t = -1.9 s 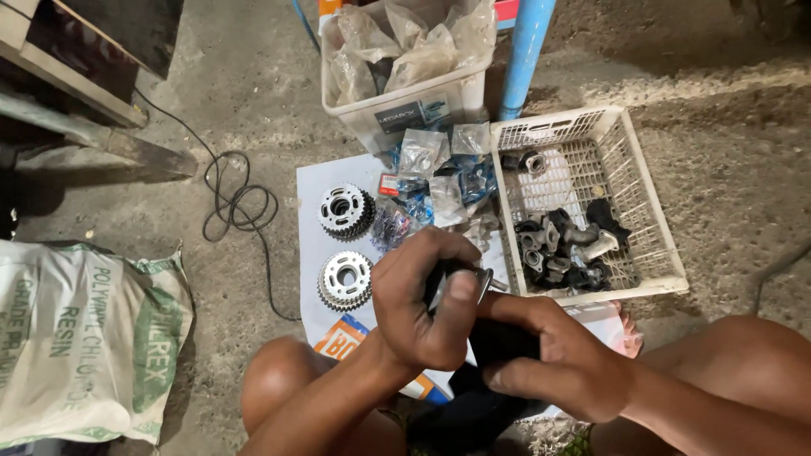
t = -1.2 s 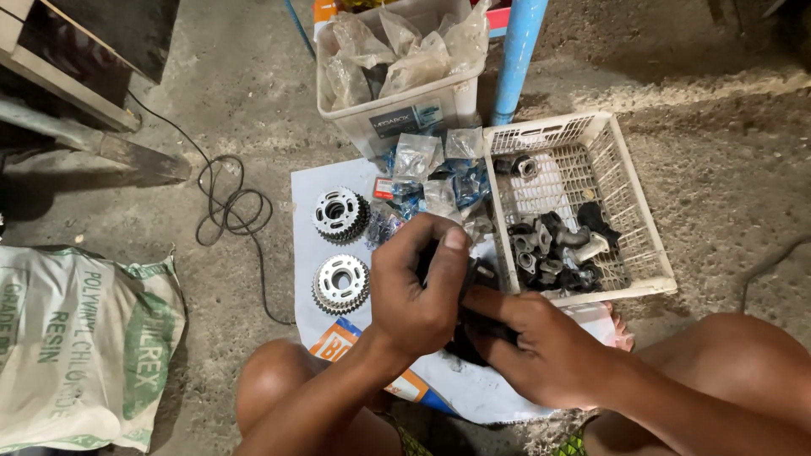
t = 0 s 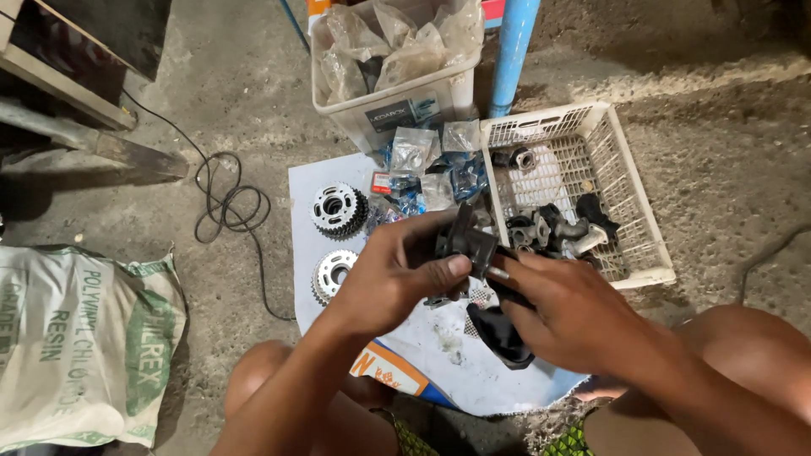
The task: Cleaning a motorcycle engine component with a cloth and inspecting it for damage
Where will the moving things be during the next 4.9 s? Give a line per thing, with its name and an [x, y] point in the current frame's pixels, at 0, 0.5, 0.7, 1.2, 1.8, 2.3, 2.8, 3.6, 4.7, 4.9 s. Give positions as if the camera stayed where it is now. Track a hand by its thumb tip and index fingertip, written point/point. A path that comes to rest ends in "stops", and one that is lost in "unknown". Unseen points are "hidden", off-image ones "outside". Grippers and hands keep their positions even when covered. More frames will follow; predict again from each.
black metal intake manifold: [466, 244] [487, 289] [435, 252] [437, 235] [462, 242] [416, 220] [366, 180] [317, 183] [464, 269] [444, 246]
black cloth: [502, 324] [516, 372] [553, 344] [527, 275] [530, 284] [501, 264] [424, 286] [481, 320] [539, 243] [519, 240]
left hand: [466, 270]/[477, 233] [460, 287]/[482, 254] [437, 278]/[437, 219] [444, 277]/[443, 187] [474, 283]/[461, 206] [435, 241]/[426, 195] [348, 192]/[377, 178] [307, 188]/[324, 177] [471, 298]/[473, 203] [466, 275]/[446, 190]
right hand: [518, 306]/[489, 275] [543, 336]/[500, 322] [575, 299]/[513, 253] [565, 273]/[540, 218] [553, 286]/[542, 226] [538, 262]/[533, 160] [466, 340]/[453, 299] [504, 303]/[501, 318] [495, 342]/[503, 272] [477, 348]/[485, 292]

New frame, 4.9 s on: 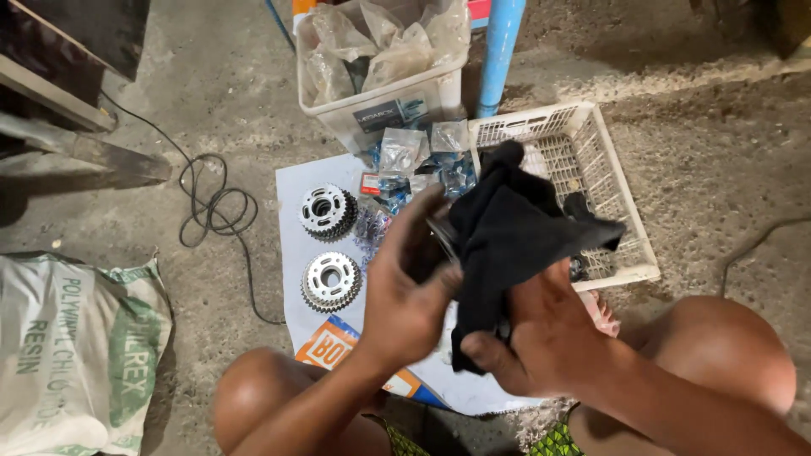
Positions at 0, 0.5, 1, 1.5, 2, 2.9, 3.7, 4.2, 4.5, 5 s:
black metal intake manifold: [440, 244] [426, 231] [440, 226] [452, 243] [463, 248] [449, 238] [432, 220] [438, 238] [420, 255] [378, 234]
black cloth: [513, 238] [509, 237] [515, 236] [518, 249] [523, 252] [522, 254] [527, 263] [537, 271] [517, 292] [526, 284]
left hand: [462, 273]/[442, 188] [459, 257]/[416, 173] [452, 279]/[408, 175] [467, 273]/[434, 210] [481, 274]/[447, 213] [463, 272]/[414, 198] [454, 269]/[397, 168] [392, 237]/[454, 187] [364, 205]/[434, 193] [304, 196]/[369, 178]
right hand: [471, 345]/[479, 290] [468, 353]/[471, 262] [474, 354]/[469, 275] [476, 365]/[488, 255] [487, 361]/[499, 244] [493, 363]/[487, 284] [495, 390]/[490, 322] [479, 391]/[488, 328] [468, 405]/[471, 352] [512, 413]/[507, 334]

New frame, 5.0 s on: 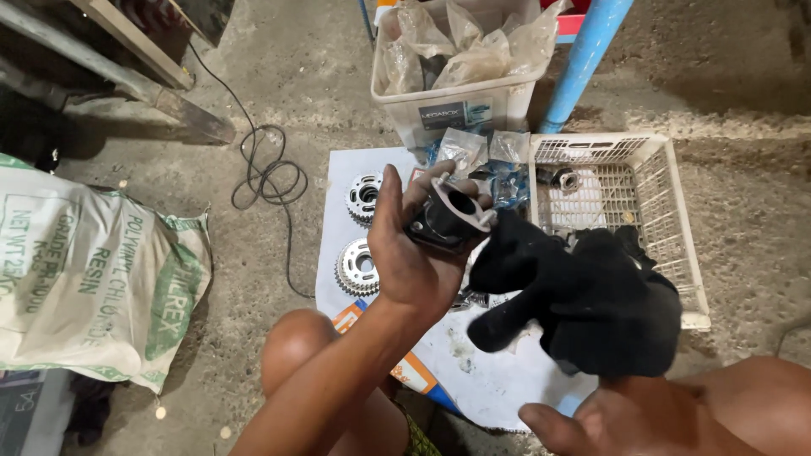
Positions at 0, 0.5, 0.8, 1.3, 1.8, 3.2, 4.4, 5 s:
black metal intake manifold: [449, 217] [523, 233] [535, 244] [483, 226] [533, 273] [536, 279] [538, 281] [512, 263]
black cloth: [583, 294] [530, 299] [544, 301] [550, 299] [615, 248] [587, 275] [578, 282] [563, 290]
left hand: [386, 169]/[449, 161] [480, 215]/[520, 205] [511, 263]/[541, 225] [448, 185]/[484, 186] [512, 248]/[523, 248] [565, 288]/[539, 265] [518, 234]/[531, 259] [475, 208]/[507, 248]
right hand: [549, 419]/[554, 340] [482, 379]/[490, 314] [472, 371]/[483, 294] [505, 357]/[503, 341] [575, 292]/[641, 221] [571, 292]/[596, 256] [567, 281]/[573, 260] [543, 309]/[553, 264]

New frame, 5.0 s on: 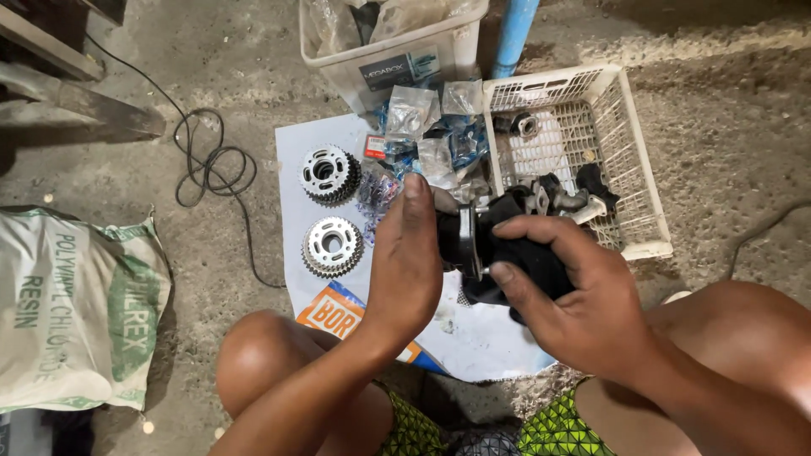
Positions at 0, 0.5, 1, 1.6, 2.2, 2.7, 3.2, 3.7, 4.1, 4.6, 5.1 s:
black metal intake manifold: [460, 241] [463, 240] [469, 244] [463, 245] [464, 244] [477, 246] [476, 243] [476, 244] [483, 237] [475, 221] [473, 225]
black cloth: [520, 260] [504, 280] [512, 271] [506, 268] [503, 295] [494, 325] [498, 303] [495, 335] [512, 325] [522, 310] [530, 252]
left hand: [408, 187]/[455, 223] [412, 185]/[459, 219] [427, 192]/[462, 215] [418, 191]/[457, 226] [419, 188]/[466, 219] [446, 209]/[473, 218] [446, 204]/[472, 217] [462, 225]/[471, 219] [469, 232]/[477, 210] [462, 239]/[469, 192] [457, 248]/[451, 180]
right hand: [501, 283]/[506, 233] [499, 281]/[502, 237] [504, 281]/[499, 248] [498, 282]/[496, 272] [498, 286]/[495, 288] [513, 282]/[507, 299] [509, 285]/[507, 301] [516, 289]/[492, 294] [522, 275]/[502, 294] [535, 239]/[513, 268] [562, 221]/[531, 206]

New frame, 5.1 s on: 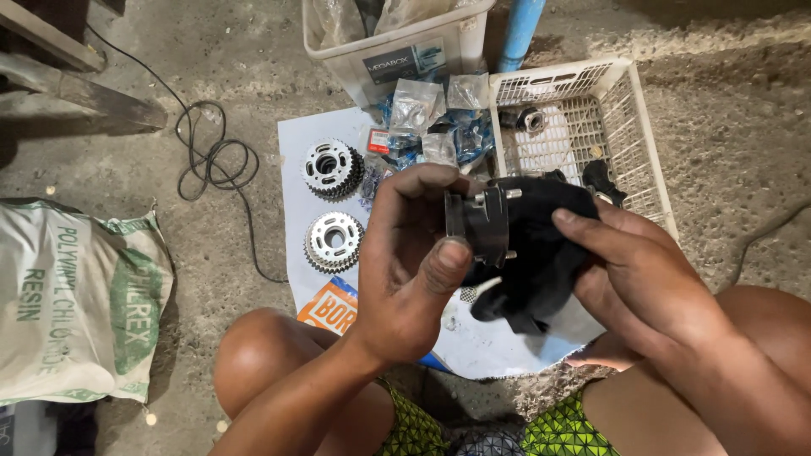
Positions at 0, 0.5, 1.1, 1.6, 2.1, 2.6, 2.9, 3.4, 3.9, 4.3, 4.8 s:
black metal intake manifold: [479, 224] [471, 218] [472, 249] [449, 204] [425, 199] [442, 198] [462, 197] [455, 201] [444, 208] [451, 208] [451, 202]
black cloth: [536, 251] [558, 208] [519, 265] [555, 250] [542, 243] [523, 249] [501, 251] [501, 253] [508, 241] stops
left hand: [464, 249]/[456, 177] [428, 200]/[457, 179] [427, 201]/[463, 214] [380, 178]/[444, 174] [357, 163]/[432, 164] [377, 165]/[447, 172] [421, 182]/[461, 167] [401, 178]/[458, 178] [394, 179]/[431, 214] [419, 185]/[438, 202] [428, 186]/[434, 195]
right hand: [569, 219]/[537, 203] [608, 199]/[568, 161] [522, 295]/[532, 202] [552, 326]/[630, 252] [564, 287]/[610, 210] [555, 278]/[564, 203] [519, 288]/[513, 221] [517, 279]/[512, 222] [512, 288]/[514, 228] [505, 292]/[512, 224] [506, 290]/[516, 226]

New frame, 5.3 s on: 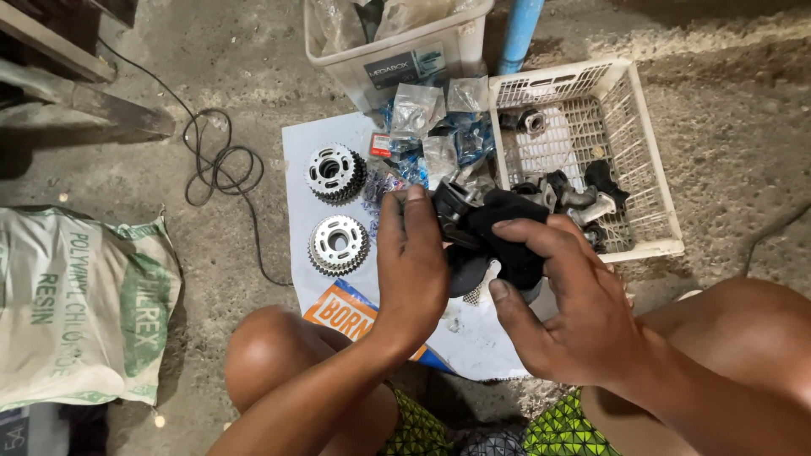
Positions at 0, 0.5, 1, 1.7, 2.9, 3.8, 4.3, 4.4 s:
black metal intake manifold: [452, 213] [454, 217] [450, 209] [454, 200] [467, 204] [487, 227] [491, 227] [493, 233]
black cloth: [504, 241] [505, 245] [506, 240] [521, 239] [550, 222] [536, 232] stops
left hand: [415, 196]/[436, 210] [404, 193]/[441, 209] [423, 190]/[424, 194] [482, 229]/[438, 166] [487, 232]/[450, 171] [509, 260]/[477, 195] [508, 268]/[480, 194] [508, 270]/[485, 200]
right hand: [500, 287]/[506, 227] [505, 284]/[508, 216] [502, 298]/[501, 233] [518, 307]/[523, 224] [566, 255]/[606, 197] [537, 267]/[558, 214] [540, 269]/[565, 222] [542, 271]/[564, 222]

